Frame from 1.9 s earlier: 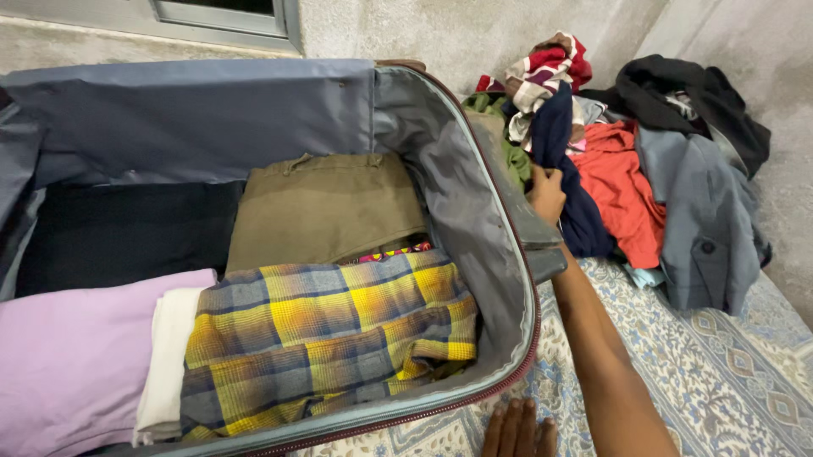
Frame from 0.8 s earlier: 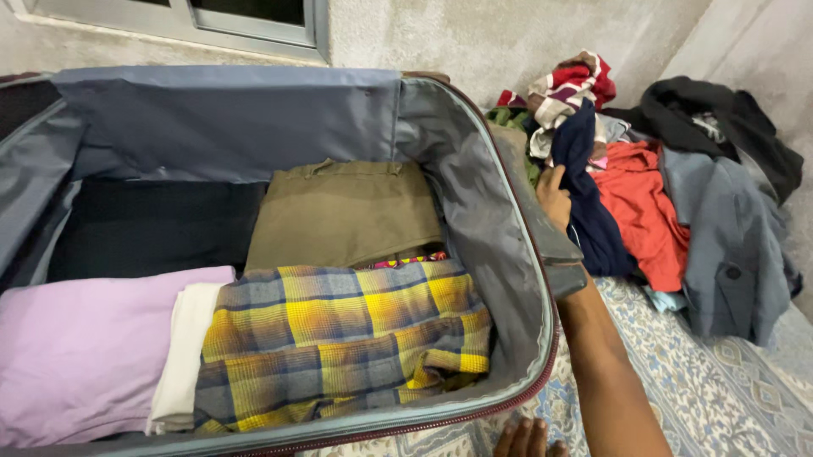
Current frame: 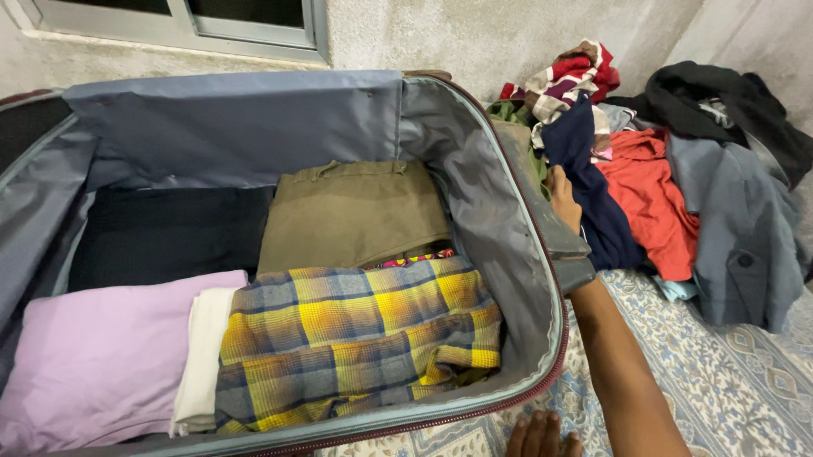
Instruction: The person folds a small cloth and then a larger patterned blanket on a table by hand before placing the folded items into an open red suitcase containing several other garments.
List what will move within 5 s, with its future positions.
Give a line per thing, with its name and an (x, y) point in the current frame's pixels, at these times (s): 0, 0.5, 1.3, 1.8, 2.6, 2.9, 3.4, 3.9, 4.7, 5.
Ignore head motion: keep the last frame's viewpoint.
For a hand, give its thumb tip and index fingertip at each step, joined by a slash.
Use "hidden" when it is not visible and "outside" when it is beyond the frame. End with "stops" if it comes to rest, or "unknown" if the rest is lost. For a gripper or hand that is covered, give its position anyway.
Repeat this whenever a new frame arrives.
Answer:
red, purple and beige patterned cloth with pink flower: (572, 76) (572, 76) (572, 76) (576, 104) (692, 278) (720, 298) (727, 322) outside outside outside
navy blue garment: (588, 184) (604, 188) (679, 177) stops
right hand: (534, 190)/(554, 167) (577, 193)/(600, 171) (552, 176)/(561, 160) (618, 173)/(603, 178) (615, 429)/(636, 381) (637, 423)/(639, 395) (647, 425)/(639, 398) outside outside outside

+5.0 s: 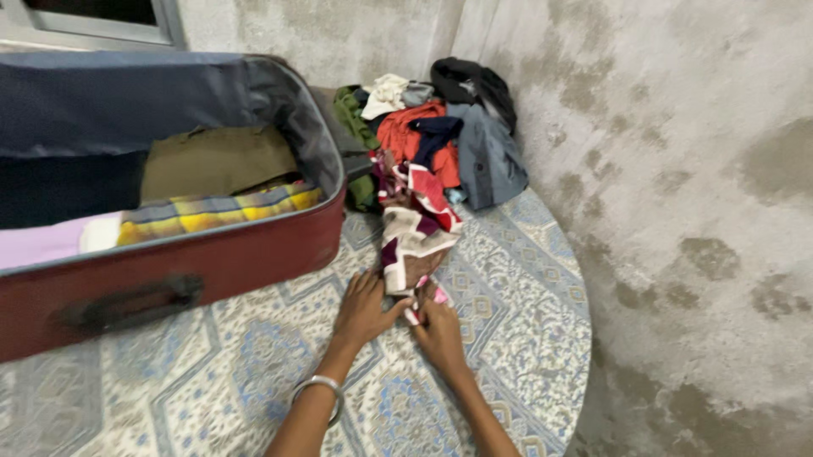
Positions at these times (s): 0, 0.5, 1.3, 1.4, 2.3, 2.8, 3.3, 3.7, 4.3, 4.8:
red, purple and beige patterned cloth with pink flower: (415, 228) (406, 233) (407, 233) (411, 231) (410, 239) (412, 241) (404, 251) (402, 268) (395, 267) (395, 278)
left hand: (411, 303)/(383, 274) (402, 313)/(384, 292) (400, 310)/(383, 297) (402, 308)/(385, 297) (402, 300)/(389, 289) (400, 307)/(396, 290) (395, 352)/(400, 350) (342, 343)/(341, 308) (337, 330)/(338, 324) (353, 316)/(346, 319)
right hand: (409, 316)/(426, 322) (404, 317)/(418, 316) (403, 316)/(416, 315) (405, 318)/(413, 313) (423, 312)/(422, 305) (422, 310)/(422, 303) (424, 295)/(431, 287) (463, 273)/(458, 268) (453, 265)/(452, 259) (360, 151)/(381, 113)

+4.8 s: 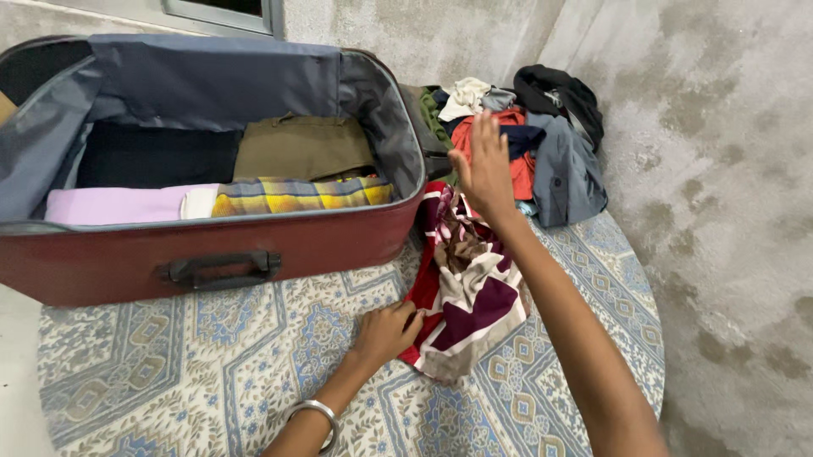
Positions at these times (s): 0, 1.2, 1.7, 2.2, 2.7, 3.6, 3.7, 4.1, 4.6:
red, purple and beige patterned cloth with pink flower: (467, 282) (468, 271) (475, 274) (489, 278) (468, 277) (516, 292) (518, 294) (511, 296) (503, 307)
left hand: (420, 313)/(411, 315) (420, 310)/(410, 309) (418, 310)/(409, 312) (418, 310)/(409, 311) (419, 311)/(411, 308) (417, 313)/(411, 311) (417, 314)/(410, 312) (411, 314)/(403, 315) (411, 349)/(402, 358)
right hand: (455, 149)/(482, 112) (496, 279)/(522, 271) (550, 268)/(558, 271) (575, 287)/(582, 283) (518, 302)/(515, 278) (653, 331)/(665, 320) (657, 337)/(671, 330) (668, 351)/(668, 354) (639, 348)/(654, 333)

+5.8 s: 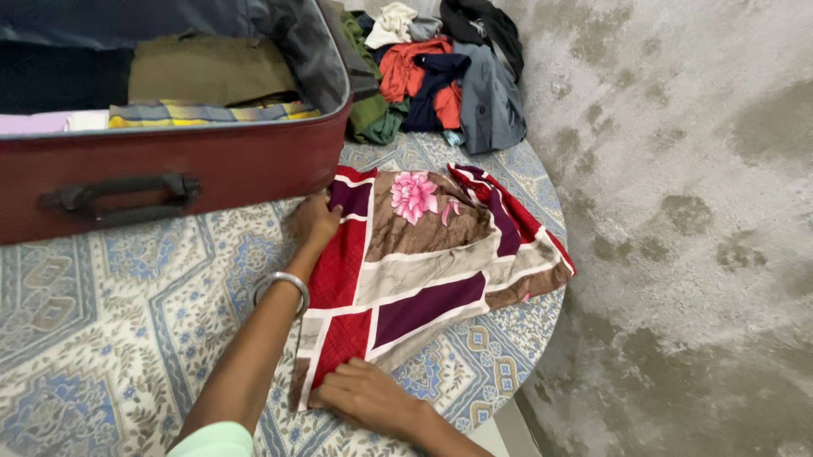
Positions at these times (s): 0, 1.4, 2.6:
red, purple and beige patterned cloth with pink flower: (419, 264) (422, 272) (401, 288)
left hand: (342, 207)/(325, 197) (318, 212)/(308, 203) (273, 213)/(267, 213)
right hand: (329, 406)/(322, 398) (308, 414)/(318, 403) outside

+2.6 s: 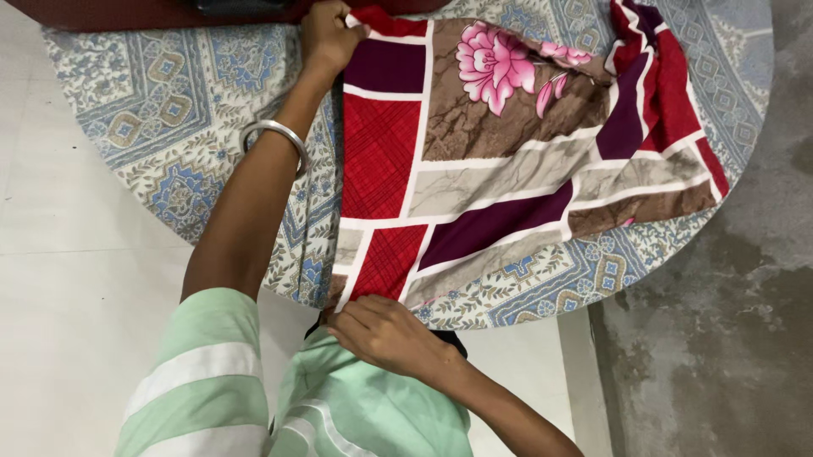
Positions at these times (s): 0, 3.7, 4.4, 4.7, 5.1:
red, purple and beige patterned cloth with pink flower: (502, 159) (471, 175) (500, 188) (498, 181) (502, 178)
left hand: (370, 24)/(362, 23) (619, 285)/(630, 275) (555, 110)/(555, 104) (508, 53)/(510, 47) (482, 28)/outside
right hand: (331, 333)/(347, 329) (734, 243)/(737, 253) (730, 139)/(730, 136) (714, 100)/(727, 94) (719, 60)/(712, 66)

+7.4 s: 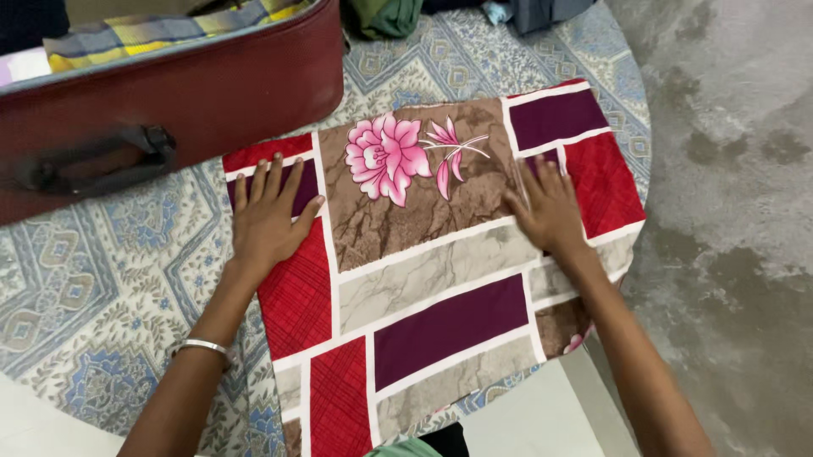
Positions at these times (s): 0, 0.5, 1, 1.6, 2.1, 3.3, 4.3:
left hand: (322, 200)/(300, 159) (409, 205)/(394, 168) (310, 180)/(280, 139) (357, 171)/(342, 132) (326, 186)/(307, 142) (310, 178)/(286, 138) (392, 185)/(376, 149)
right hand: (507, 196)/(521, 158) (407, 218)/(412, 179) (583, 142)/(600, 116) (429, 162)/(434, 118) (514, 129)/(523, 95) (663, 240)/(670, 233) (421, 167)/(427, 132)

